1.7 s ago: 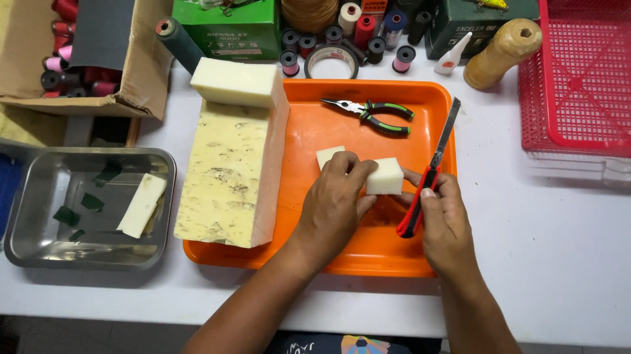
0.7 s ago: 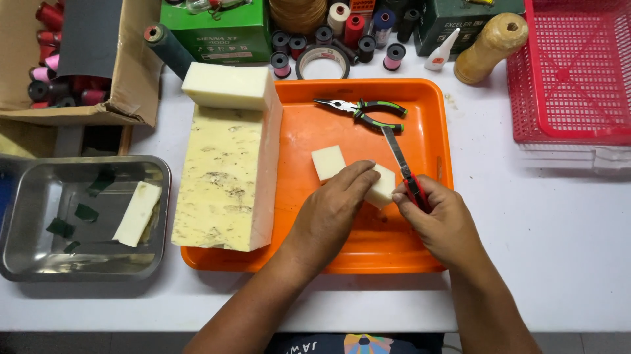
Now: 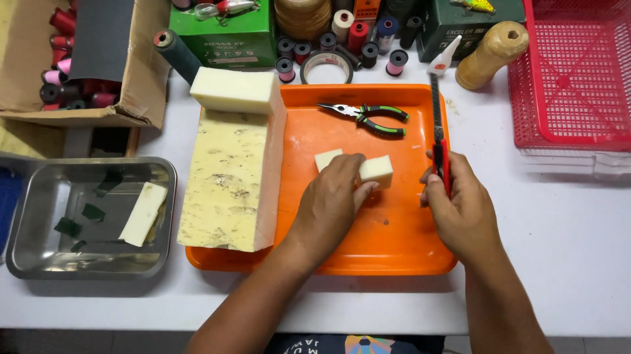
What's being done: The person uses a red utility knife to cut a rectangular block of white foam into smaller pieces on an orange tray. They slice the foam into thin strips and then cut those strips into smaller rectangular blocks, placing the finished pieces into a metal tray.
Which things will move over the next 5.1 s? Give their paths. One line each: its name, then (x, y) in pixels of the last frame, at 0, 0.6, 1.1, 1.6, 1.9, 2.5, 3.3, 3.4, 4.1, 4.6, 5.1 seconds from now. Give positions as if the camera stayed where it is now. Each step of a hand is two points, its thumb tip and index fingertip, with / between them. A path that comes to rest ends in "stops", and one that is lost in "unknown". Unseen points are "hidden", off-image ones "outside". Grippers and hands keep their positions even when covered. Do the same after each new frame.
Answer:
red utility knife: (441, 149) (403, 187) (381, 190) stops
small white foam block: (376, 172) (369, 158) stops
left hand: (372, 187)/(364, 162) (356, 180)/(350, 135) (364, 176)/(362, 147) (360, 169)/(365, 151) (360, 169)/(366, 152) (361, 172)/(366, 150) (359, 167)/(366, 152) (362, 164)/(367, 150) (359, 168)/(368, 153) stops
right hand: (436, 179)/(427, 156) (404, 222)/(407, 183) (388, 222)/(388, 187) (385, 226)/(383, 188) stops

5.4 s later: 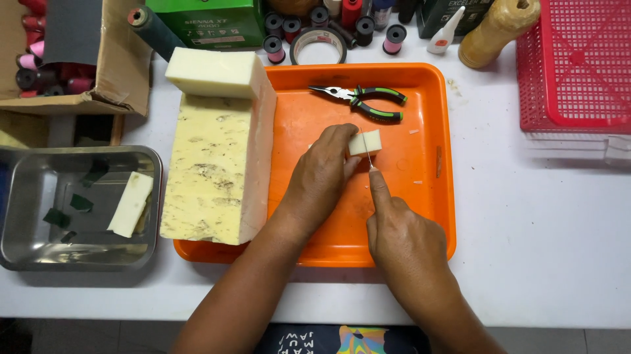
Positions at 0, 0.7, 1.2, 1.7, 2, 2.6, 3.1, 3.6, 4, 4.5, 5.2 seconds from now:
left hand: (355, 159)/(355, 134) (353, 154)/(354, 147) (353, 157)/(357, 139) (356, 159)/(355, 146) (343, 163)/(353, 149) (344, 156)/(349, 154) (347, 154)/(349, 155) (354, 162)/(352, 143) (353, 163)/(352, 140) (371, 149)/(366, 128) (357, 133)/(357, 124)

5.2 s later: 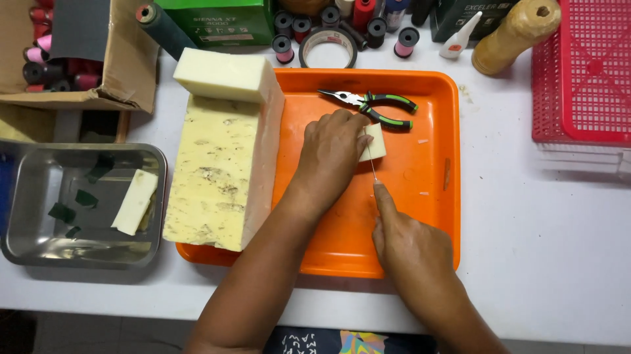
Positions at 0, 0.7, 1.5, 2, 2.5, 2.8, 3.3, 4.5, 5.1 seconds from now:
red utility knife: (377, 183) (372, 184) (370, 182) (384, 196) (438, 199) (447, 202) (446, 199) (441, 191) (399, 204)
small white foam block: (371, 144) (366, 143) (364, 143) (358, 150) (377, 150) (377, 154) (378, 160) hidden (385, 156)
left hand: (365, 139)/(365, 130) (359, 162)/(359, 159) (354, 162)/(361, 155) (343, 155)/(360, 130) (392, 166)/(365, 118) (371, 160)/(395, 124) (356, 169)/(364, 149) (320, 125)/(320, 93) (367, 171)/(391, 106)
right hand: (381, 222)/(379, 185) (376, 223)/(376, 186) (376, 218)/(374, 183) (386, 225)/(388, 189) (433, 233)/(439, 186) (440, 236)/(451, 187) (440, 227)/(452, 181) (438, 215)/(451, 183) (406, 198)/(419, 160)

